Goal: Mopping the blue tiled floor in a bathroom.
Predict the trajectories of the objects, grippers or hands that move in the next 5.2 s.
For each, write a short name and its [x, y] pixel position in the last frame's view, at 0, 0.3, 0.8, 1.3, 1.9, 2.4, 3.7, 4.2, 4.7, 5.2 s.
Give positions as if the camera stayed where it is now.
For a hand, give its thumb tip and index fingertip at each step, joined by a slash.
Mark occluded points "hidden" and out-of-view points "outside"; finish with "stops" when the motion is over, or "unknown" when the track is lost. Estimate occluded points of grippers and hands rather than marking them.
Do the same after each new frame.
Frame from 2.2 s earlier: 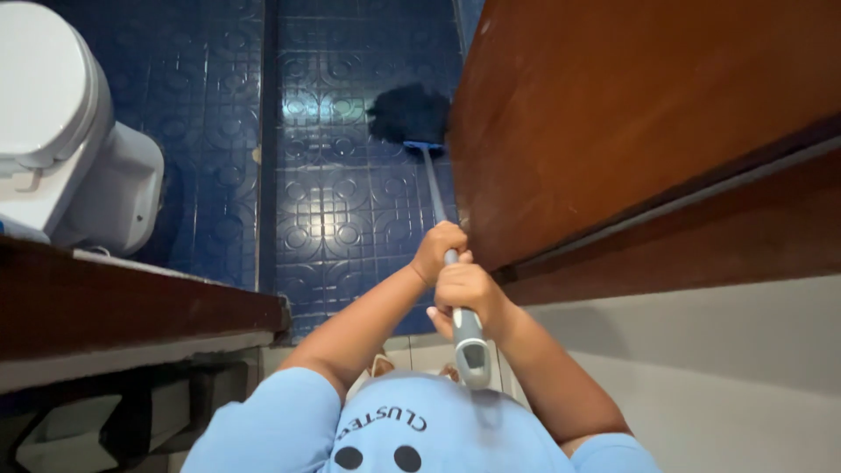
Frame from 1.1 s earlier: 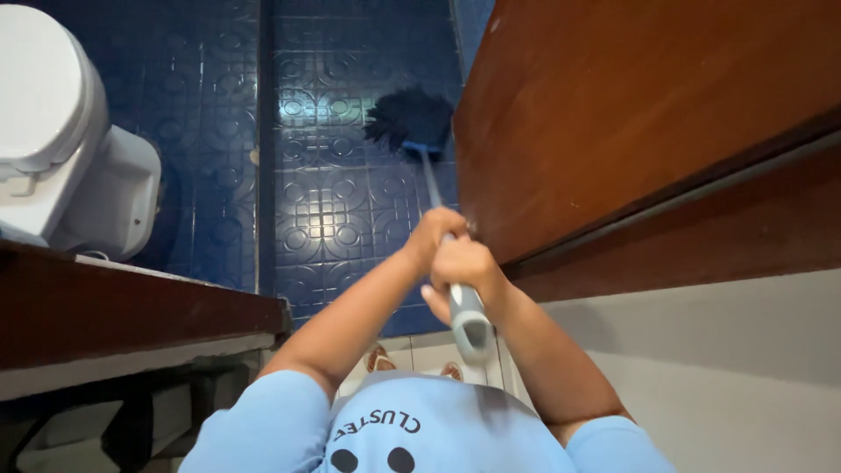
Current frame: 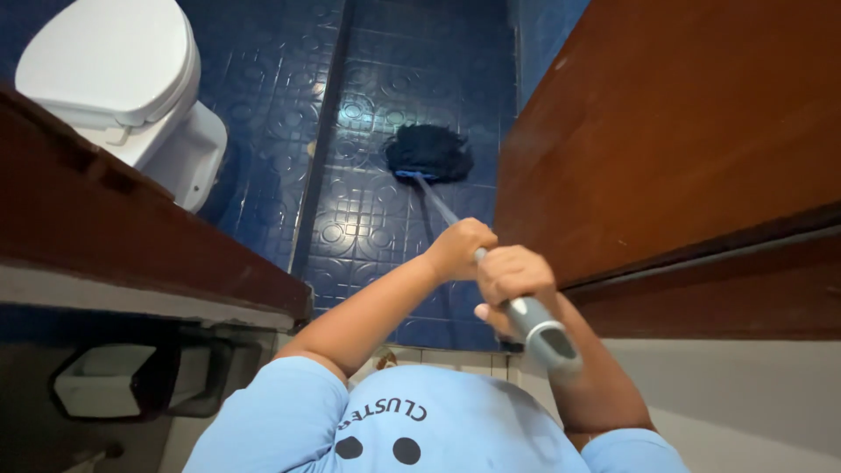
dark blue string mop with grey handle: [440, 206] [431, 180] [471, 242] [537, 424] [509, 367] [493, 470] [364, 279] [330, 276] [330, 208] [349, 297]
left hand: [495, 263]/[486, 256] [458, 243]/[448, 245] [503, 302]/[490, 302] [594, 456]/[579, 450] [512, 409]/[512, 407] [556, 468]/[538, 468] [407, 316]/[404, 317] [412, 311]/[399, 315] [372, 282]/[362, 281] [402, 335]/[396, 332]
right hand: [475, 307]/[500, 307] [436, 300]/[443, 294] [484, 374]/[491, 372] outside outside outside [403, 430]/[403, 427] [368, 418]/[387, 415] [339, 357]/[342, 352] [375, 439]/[381, 438]

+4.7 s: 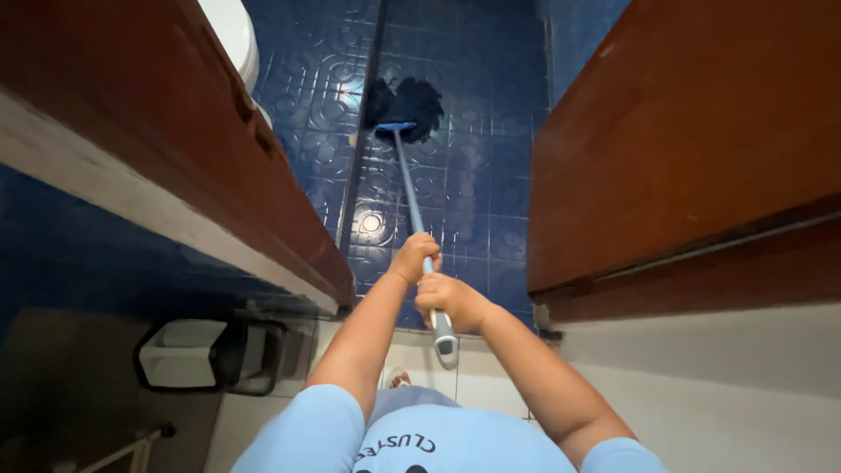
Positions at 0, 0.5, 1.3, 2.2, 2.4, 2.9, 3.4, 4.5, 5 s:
dark blue string mop with grey handle: [409, 185] [440, 266] outside outside outside outside outside outside outside
left hand: [439, 261]/[430, 260] [477, 309]/[471, 306] outside outside outside outside outside outside outside
right hand: [428, 325]/[433, 319] [481, 397]/[490, 394] outside outside outside outside outside outside outside

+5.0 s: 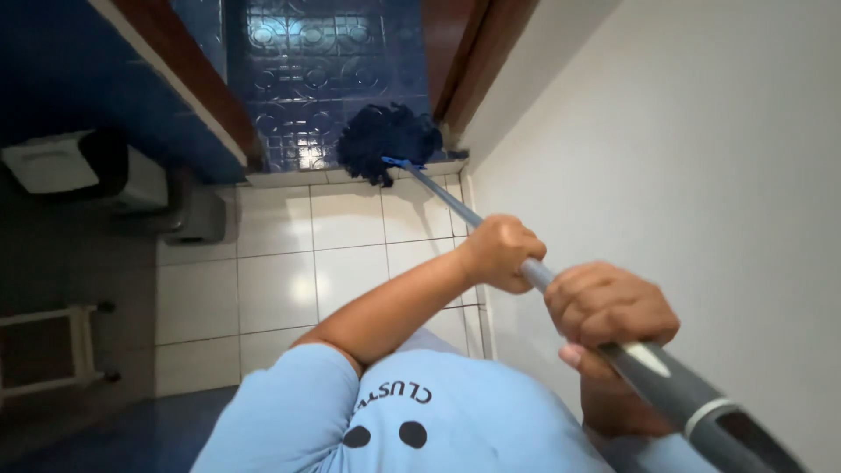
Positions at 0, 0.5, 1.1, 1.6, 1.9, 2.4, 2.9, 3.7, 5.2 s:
dark blue string mop with grey handle: [451, 201] [430, 93] [428, 78] outside outside outside outside outside outside
left hand: [530, 269]/[524, 263] [486, 152]/[479, 142] [487, 144]/[480, 136] [455, 60]/[442, 71] [411, 15]/[407, 13] outside outside outside outside
right hand: [562, 351]/[591, 345] [475, 161]/[501, 160] [484, 151]/[508, 146] [428, 55]/[442, 49] outside outside outside outside outside

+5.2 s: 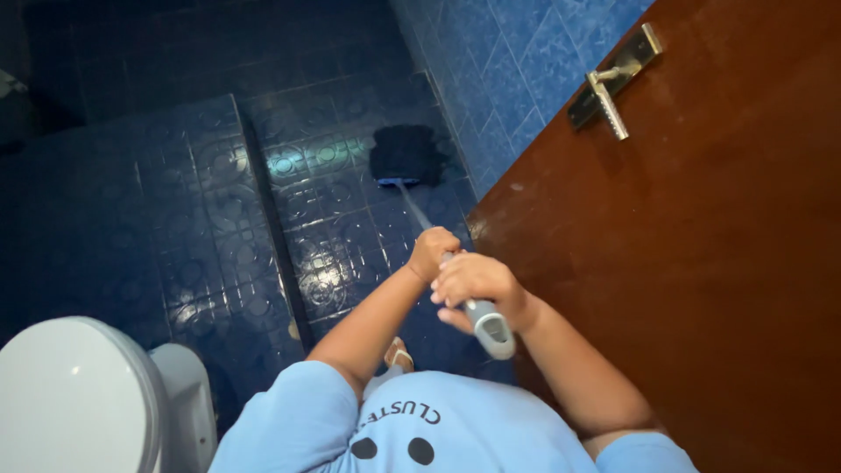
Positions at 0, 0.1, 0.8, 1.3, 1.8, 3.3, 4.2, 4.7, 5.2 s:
dark blue string mop with grey handle: [417, 213] [424, 212] [387, 216] [358, 198] [326, 251] [277, 230] [322, 252] [465, 248] [472, 272]
left hand: [465, 258]/[455, 258] [480, 252]/[467, 252] [446, 237]/[433, 238] [421, 213]/[409, 219] [404, 247]/[391, 257] [351, 231]/[341, 239] [378, 255]/[364, 263] [477, 263]/[467, 264] [476, 278]/[474, 271]
right hand: [445, 317]/[456, 304] [471, 330]/[471, 308] [468, 333]/[447, 314] [442, 287]/[435, 286] [429, 357]/[424, 353] [353, 328]/[356, 321] [399, 376]/[396, 342] [505, 404]/[512, 372] [519, 427]/[528, 413]

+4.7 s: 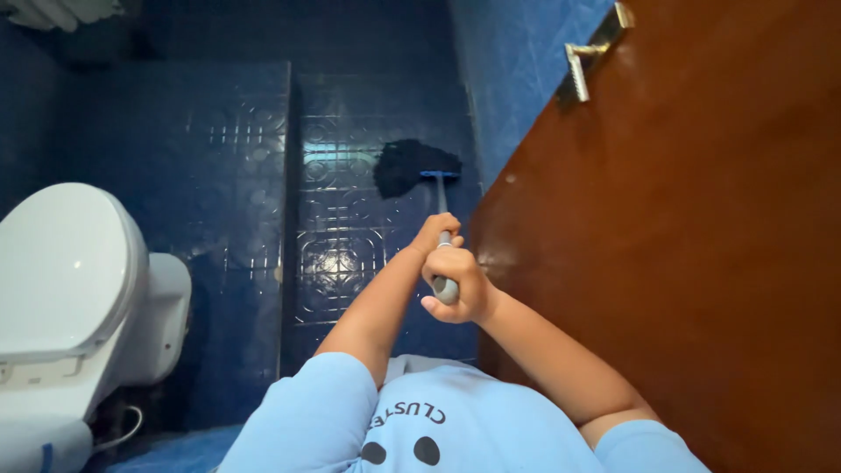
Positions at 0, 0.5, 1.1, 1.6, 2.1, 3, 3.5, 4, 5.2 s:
dark blue string mop with grey handle: [442, 198] [439, 212] [328, 226] [302, 184] [338, 151] [418, 159] [445, 137] [446, 147] [385, 129]
left hand: [459, 238]/[450, 235] [452, 244]/[453, 239] [387, 254]/[379, 250] [369, 212]/[358, 222] [408, 192]/[396, 197] [457, 226]/[444, 224] [467, 210]/[457, 206] [464, 219]/[455, 216] [413, 192]/[405, 193]
right hand: [425, 306]/[441, 287] [426, 314]/[438, 305] [405, 321]/[404, 316] [354, 264]/[366, 260] [388, 215]/[398, 216] [412, 232]/[422, 237] [434, 223]/[438, 224] [422, 231]/[433, 231] [368, 223]/[377, 218]

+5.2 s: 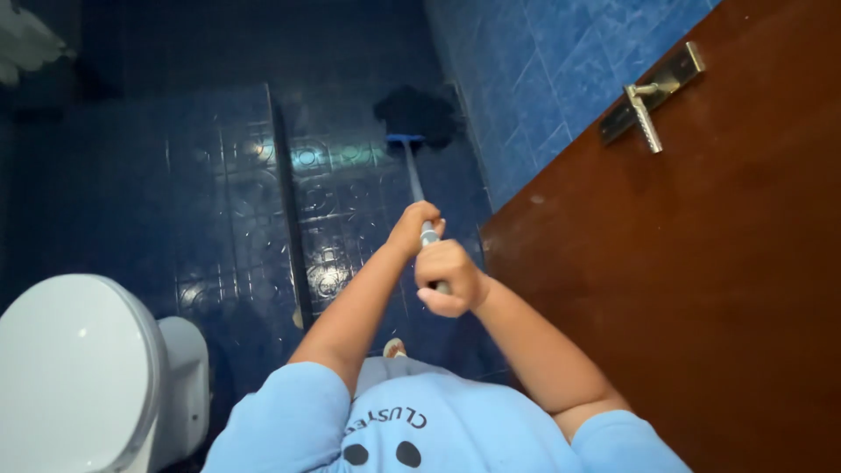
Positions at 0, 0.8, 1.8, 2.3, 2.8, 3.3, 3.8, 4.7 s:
dark blue string mop with grey handle: [414, 176] [395, 170] [401, 162] [368, 159] [359, 194] [327, 176] [306, 188] [327, 241]
left hand: [441, 229]/[433, 231] [432, 210]/[421, 214] [455, 195]/[447, 201] [405, 206]/[399, 209] [416, 212]/[405, 224] [382, 220]/[375, 223] [376, 213]/[366, 222] [403, 251]/[392, 258]
right hand: [426, 299]/[434, 292] [421, 278]/[430, 272] [503, 248]/[510, 238] [430, 271]/[435, 259] [464, 273]/[468, 258] [399, 293]/[403, 281] [384, 284]/[392, 270] [420, 355]/[431, 337]

